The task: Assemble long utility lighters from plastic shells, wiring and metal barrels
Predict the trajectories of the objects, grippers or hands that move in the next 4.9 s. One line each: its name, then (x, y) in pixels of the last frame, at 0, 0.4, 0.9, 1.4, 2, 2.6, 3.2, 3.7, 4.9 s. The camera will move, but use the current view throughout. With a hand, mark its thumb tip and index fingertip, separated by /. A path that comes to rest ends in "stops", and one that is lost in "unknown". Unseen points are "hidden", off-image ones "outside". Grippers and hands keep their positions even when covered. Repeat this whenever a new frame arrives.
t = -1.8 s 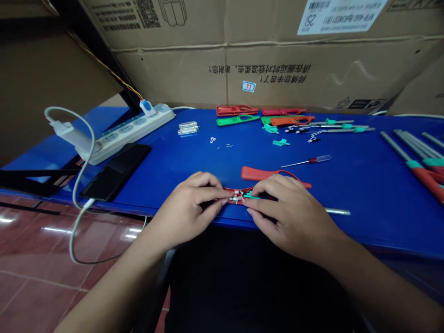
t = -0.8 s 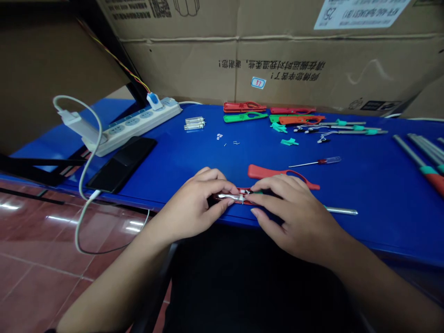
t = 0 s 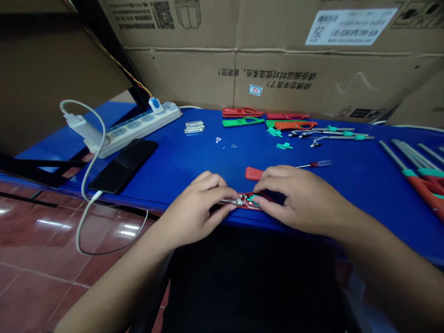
open red lighter shell half: (243, 202) (245, 202) (251, 195) (248, 199) (249, 199) (249, 200) (254, 207) stops
metal barrel with wiring: (291, 203) (280, 201) (292, 193) (296, 202) (290, 200) (286, 193) (291, 200) (287, 194) (285, 192)
clear gas canister: (231, 201) (239, 184) (243, 180) (241, 180) (241, 180) (243, 184) (245, 187) (241, 180) (244, 186)
teal plastic trigger: (252, 200) (258, 200) (278, 181) (268, 180) stops
left hand: (234, 205)/(242, 200) (242, 186)/(247, 179) (244, 197)/(240, 174) (241, 207)/(245, 193) (250, 205)/(252, 194) (248, 207)/(252, 191) (259, 188)/(253, 206) (261, 175)/(244, 190) (257, 191)/(246, 202)
right hand: (258, 198)/(253, 197) (271, 203)/(266, 206) (278, 186)/(280, 186) (288, 207)/(281, 205) (267, 198)/(264, 203) (272, 193)/(269, 193) (267, 194)/(260, 193) (251, 192)/(246, 188) (262, 189)/(261, 198)

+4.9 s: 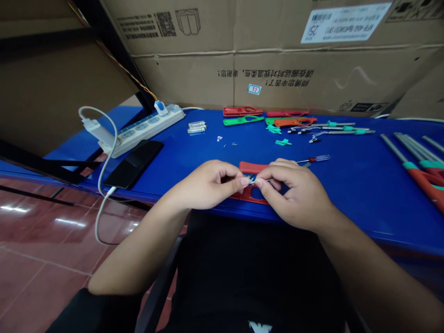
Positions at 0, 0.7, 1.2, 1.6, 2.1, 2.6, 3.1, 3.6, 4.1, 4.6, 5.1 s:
metal barrel with wiring: (276, 182) (268, 190) (275, 189) (277, 188) (281, 188) (276, 187) (296, 180) (295, 185) (295, 185) (295, 185) (300, 190)
clear gas canister: (241, 179) (242, 178) (243, 183) (243, 183) (243, 181) (239, 180) (221, 171) (228, 167) (220, 156) (201, 156) (202, 157)
tiny white plastic valve piece: hidden hidden hidden hidden hidden hidden (230, 172) (238, 170) (228, 154) (233, 158) (233, 158)
left hand: (252, 183)/(243, 194) (250, 192)/(237, 206) (251, 192)/(243, 201) (249, 195)/(237, 204) (247, 199)/(234, 205) (241, 183)/(246, 180) (224, 174)/(227, 172) (228, 171)/(232, 167) (221, 159)/(230, 157) (208, 159)/(211, 148) (233, 194)/(244, 186)
right hand: (258, 181)/(257, 190) (255, 192)/(247, 187) (258, 186)/(253, 192) (256, 189)/(256, 194) (258, 190)/(261, 195) (256, 187)/(254, 189) (261, 182)/(260, 189) (238, 181)/(235, 181) (235, 156)/(235, 161) (251, 152)/(239, 154) (298, 193)/(293, 193)

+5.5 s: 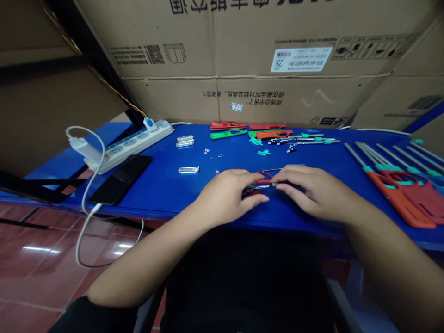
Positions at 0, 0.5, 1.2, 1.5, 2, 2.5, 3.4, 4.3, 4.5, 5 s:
open red lighter shell half: (250, 191) (247, 191) (247, 198) (248, 196) (248, 198) (247, 198) (246, 200) (240, 200) (241, 199) (231, 202)
metal barrel with wiring: (281, 184) (280, 191) (272, 185) (269, 187) (270, 189) (270, 188) (269, 191) stops
left hand: (267, 200)/(267, 180) (265, 194)/(264, 197) (253, 185)/(251, 188) (245, 191)/(254, 186) (247, 193)/(252, 195) (243, 195)/(253, 186) (245, 192)/(241, 196) (239, 206)/(244, 206) (237, 207)/(244, 208) (226, 202)/(234, 192)
right hand: (278, 186)/(268, 185) (279, 192)/(268, 193) (257, 186)/(252, 185) (257, 192)/(254, 192) (260, 191)/(251, 194) (260, 194)/(256, 196) (258, 195)/(255, 199) (257, 196)/(254, 199) (257, 197)/(251, 200) (256, 198)/(250, 200)

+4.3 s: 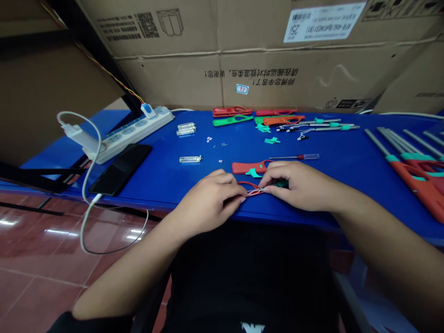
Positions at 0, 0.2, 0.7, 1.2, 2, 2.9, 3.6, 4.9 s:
open red lighter shell half: (246, 191) (246, 191) (235, 193) (231, 192) (238, 193) (243, 192) (239, 192) (231, 195)
metal barrel with wiring: (279, 185) (278, 184) (277, 185) (277, 186) (277, 187) (278, 187) (275, 192) (266, 189)
left hand: (244, 198)/(249, 198) (242, 199)/(250, 199) (230, 194)/(239, 183) (226, 179)/(230, 173) (238, 190)/(236, 190) (236, 197)/(246, 200) (232, 193)/(243, 195) (218, 198)/(230, 202)
right hand: (264, 187)/(260, 191) (264, 188)/(257, 191) (263, 190)/(256, 191) (263, 190)/(257, 192) (262, 191)/(255, 192) (261, 190)/(255, 192) (264, 190)/(248, 194) (261, 192)/(245, 197)

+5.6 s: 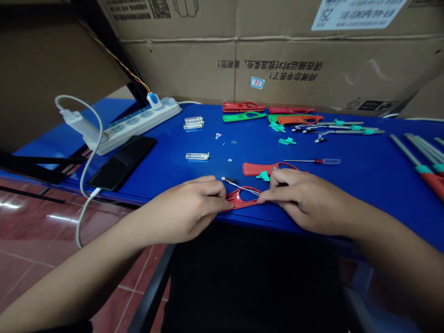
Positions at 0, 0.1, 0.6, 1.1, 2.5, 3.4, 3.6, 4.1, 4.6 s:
metal barrel with wiring: (279, 197) (280, 198) (281, 197) (280, 199) (281, 199) (281, 198) (279, 198) (283, 192) (296, 195)
left hand: (220, 208)/(235, 213) (224, 201)/(239, 202) (229, 181)/(233, 180) (235, 188)/(243, 185) (218, 197)/(242, 206) (237, 212)/(245, 212) (234, 210)/(245, 213) (233, 207)/(248, 211) (231, 208)/(252, 214)
right hand: (275, 198)/(255, 202) (274, 199)/(255, 203) (273, 198)/(255, 203) (276, 197)/(255, 204) (274, 198)/(252, 202) (273, 199)/(253, 205) (272, 200)/(254, 205) (268, 207)/(258, 207) (263, 208)/(252, 211)

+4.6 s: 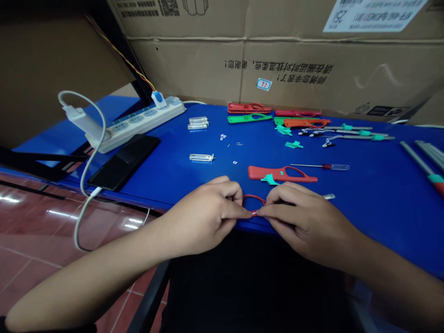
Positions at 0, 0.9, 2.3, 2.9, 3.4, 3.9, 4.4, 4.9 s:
open red lighter shell half: (248, 206) (249, 207) (246, 204) (246, 206) (238, 204) (239, 204) (240, 203) (243, 203)
metal barrel with wiring: (305, 202) (326, 202) (327, 201) (335, 214) stops
left hand: (237, 213)/(258, 220) (242, 222)/(253, 223) (244, 213)/(247, 217) (240, 214)/(249, 211) (230, 209)/(233, 205) (231, 198)/(239, 198) (237, 201)/(236, 197) (235, 203)/(241, 197)
right hand: (270, 214)/(257, 217) (274, 214)/(257, 214) (266, 212)/(252, 212) (256, 211)/(252, 218) stops

